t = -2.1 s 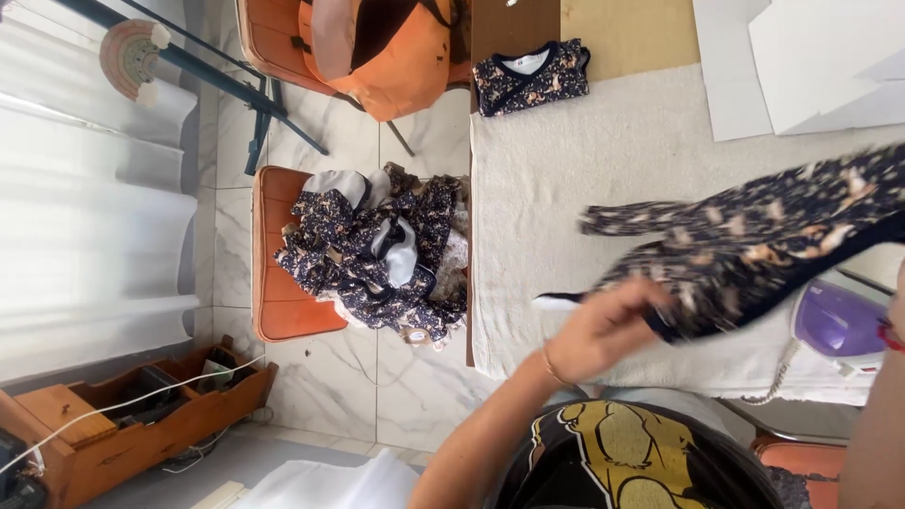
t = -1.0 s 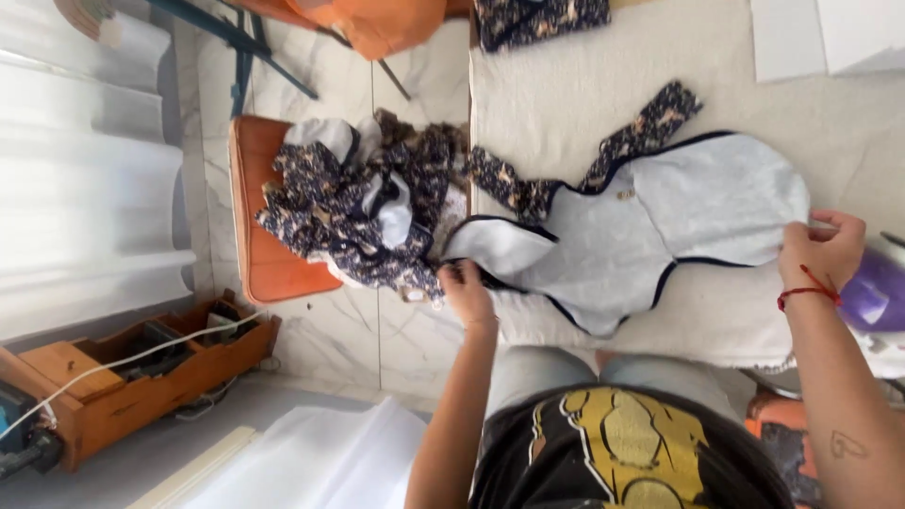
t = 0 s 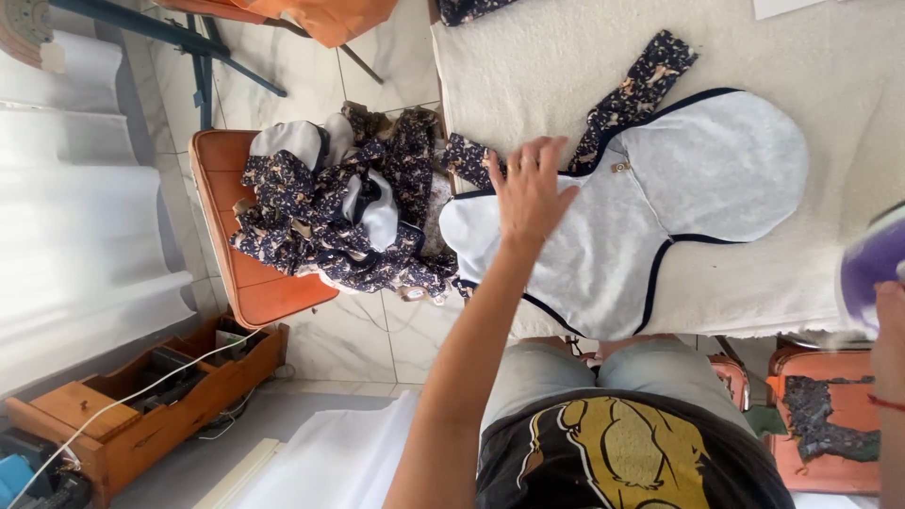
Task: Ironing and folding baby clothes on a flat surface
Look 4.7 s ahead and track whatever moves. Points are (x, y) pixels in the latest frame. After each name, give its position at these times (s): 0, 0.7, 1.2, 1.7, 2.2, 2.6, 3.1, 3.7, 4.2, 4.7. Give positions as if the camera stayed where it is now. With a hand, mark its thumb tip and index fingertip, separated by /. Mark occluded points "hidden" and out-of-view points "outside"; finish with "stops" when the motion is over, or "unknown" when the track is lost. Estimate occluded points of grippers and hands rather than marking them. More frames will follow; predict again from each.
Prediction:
navy animal-print baby bodysuit: (594, 240) (558, 222) (545, 238) (549, 236) (565, 225) (577, 207) (545, 227) (574, 205) (582, 236) (585, 231)
purple and white iron: (874, 276) (617, 236) (594, 243) (588, 253) (565, 289) (552, 245) (574, 209) (614, 269) (726, 263) (852, 256)
left hand: (574, 191)/(559, 153) (499, 171)/(481, 156) (538, 303)/(531, 295) (479, 286)/(469, 290) (467, 278)/(460, 284) (472, 252)/(463, 260) (439, 247)/(440, 255) (459, 258)/(458, 265) (437, 293)/(427, 301) (649, 330)/(644, 321)
right hand: (866, 290)/(866, 302) (607, 252)/(617, 244) (582, 264)/(600, 250) (565, 286)/(600, 278) (547, 318)/(581, 315) (519, 256)/(555, 268) (534, 212)/(556, 255) (577, 283)/(618, 282) unknown

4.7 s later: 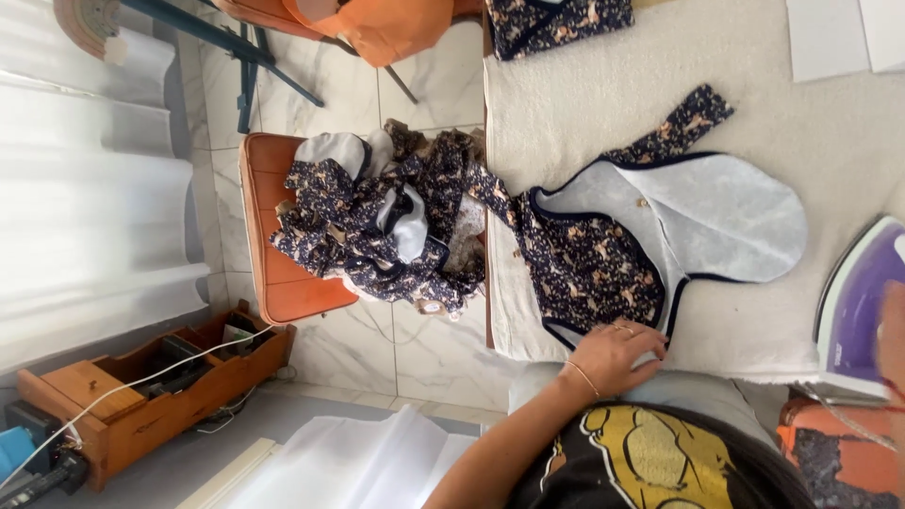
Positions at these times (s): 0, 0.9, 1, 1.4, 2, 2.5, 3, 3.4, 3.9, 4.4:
navy animal-print baby bodysuit: (608, 262) (595, 263) (592, 260) (590, 252) (603, 254) (597, 251) (595, 253) (593, 258) (592, 260) (587, 264)
purple and white iron: (865, 311) (846, 313) stops
left hand: (664, 363)/(659, 354) (514, 199)/(520, 186) (531, 197)/(515, 187) (505, 200)/(499, 210) (574, 259)/(567, 261) (601, 317)/(608, 314) (628, 349)/(628, 342) (518, 212)/(505, 201) (562, 325)/(580, 322) (595, 365)/(587, 340)
right hand: (828, 283)/(842, 288) (634, 217)/(636, 214) (634, 220)/(636, 218) (643, 202)/(642, 198) (650, 201)/(646, 204) (658, 203)/(650, 207) (656, 205)/(649, 200) (658, 275)/(670, 274) (653, 359)/(636, 358) (630, 360)/(634, 361)

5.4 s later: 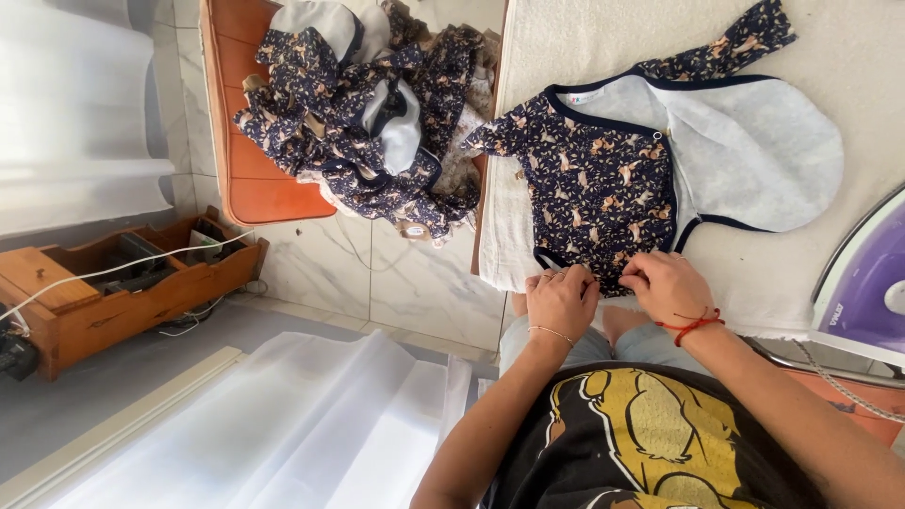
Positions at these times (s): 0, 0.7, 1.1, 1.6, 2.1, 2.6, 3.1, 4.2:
left hand: (595, 287)/(585, 286) (587, 285)/(577, 282) (589, 283)/(581, 277) (597, 220)/(596, 228) (558, 217)/(546, 228) (512, 200)/(500, 187) (534, 178)/(530, 167) (488, 157)/(484, 115)
right hand: (622, 280)/(629, 276) (603, 279)/(608, 276) (601, 275)/(602, 265) (805, 156)/(816, 186) (659, 251)/(663, 235) (606, 210)/(590, 210) (540, 171)/(551, 175) (570, 119)/(577, 111)

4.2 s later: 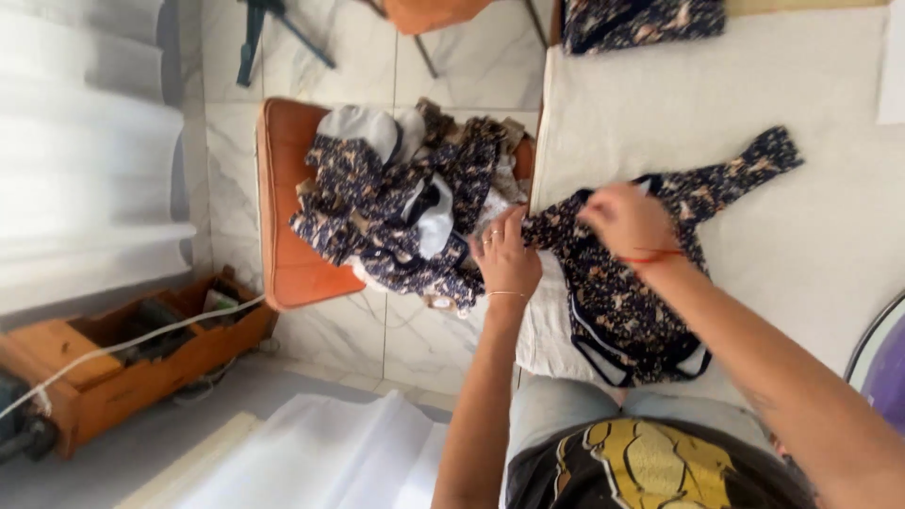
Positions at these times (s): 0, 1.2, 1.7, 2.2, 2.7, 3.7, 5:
navy animal-print baby bodysuit: (625, 283) (678, 256) (677, 269) (684, 267) (672, 262) (678, 269) (669, 299)
left hand: (529, 251)/(525, 215) (495, 320)/(505, 332) (674, 378)/(699, 376) (617, 342)/(635, 318) (649, 351)/(635, 338) (603, 262)/(594, 243) (624, 256)/(610, 234)
right hand: (603, 218)/(610, 212) outside/(876, 352) (855, 392)/(811, 386) (695, 380)/(675, 391) (703, 380)/(701, 363) (753, 294)/(777, 256) (719, 268)/(729, 252)

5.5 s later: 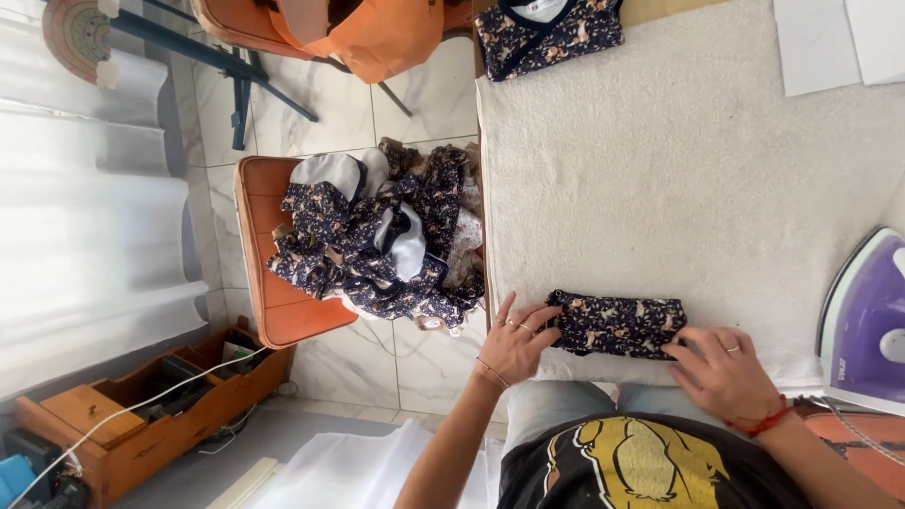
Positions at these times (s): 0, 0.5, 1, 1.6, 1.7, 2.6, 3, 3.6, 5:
navy animal-print baby bodysuit: (615, 325) (613, 323) (618, 328) (622, 316) (619, 298) (603, 238) (561, 27) (552, 36) (552, 36)
navy animal-print baby bodysuit: (321, 194) (321, 194) (321, 194) (321, 194) (321, 194) (321, 194) (321, 194) (321, 194) (138, 294)
left hand: (543, 339)/(560, 333) (558, 337)/(538, 344) (541, 340)/(532, 336) (555, 315)/(562, 307) (549, 297)/(559, 306) (547, 248)/(533, 248) (500, 71)/(486, 68) (309, 259)/(261, 252) (57, 359)/(67, 350)
right hand: (671, 368)/(668, 351) (657, 337)/(684, 294) (686, 363)/(690, 363) (671, 331)/(675, 316) (678, 319)/(683, 312) (650, 226)/(673, 219) (597, 9)/outside (586, 269)/(595, 259) (464, 295)/(459, 291)

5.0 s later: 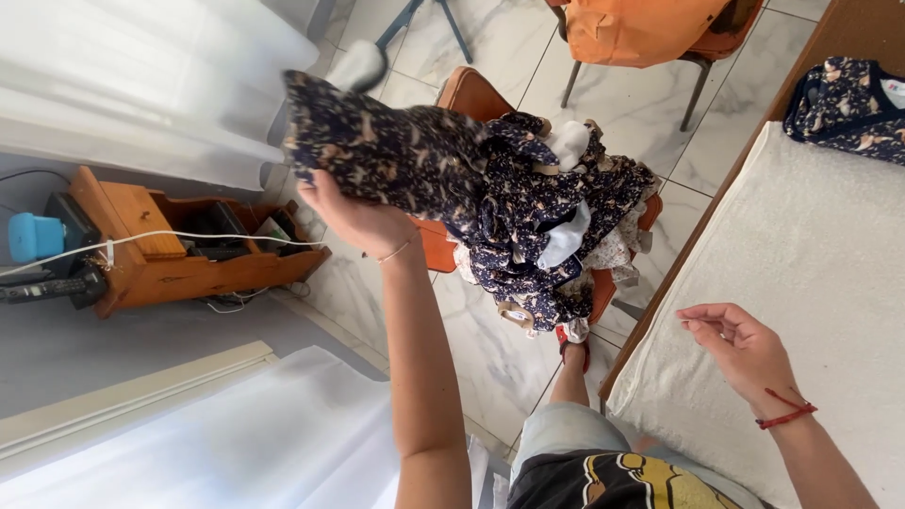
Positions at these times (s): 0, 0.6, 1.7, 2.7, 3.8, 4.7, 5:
navy animal-print baby bodysuit: (382, 148) (663, 258) (903, 443) outside (849, 388) (839, 395) (856, 397)
left hand: (327, 175)/(329, 171) (654, 351)/(636, 267) (890, 421)/(863, 405) outside (797, 313)/(819, 295) outside/(826, 494) (834, 460)/(824, 448)
right hand: (693, 326)/(684, 319) (706, 345)/(743, 300) outside outside outside outside outside

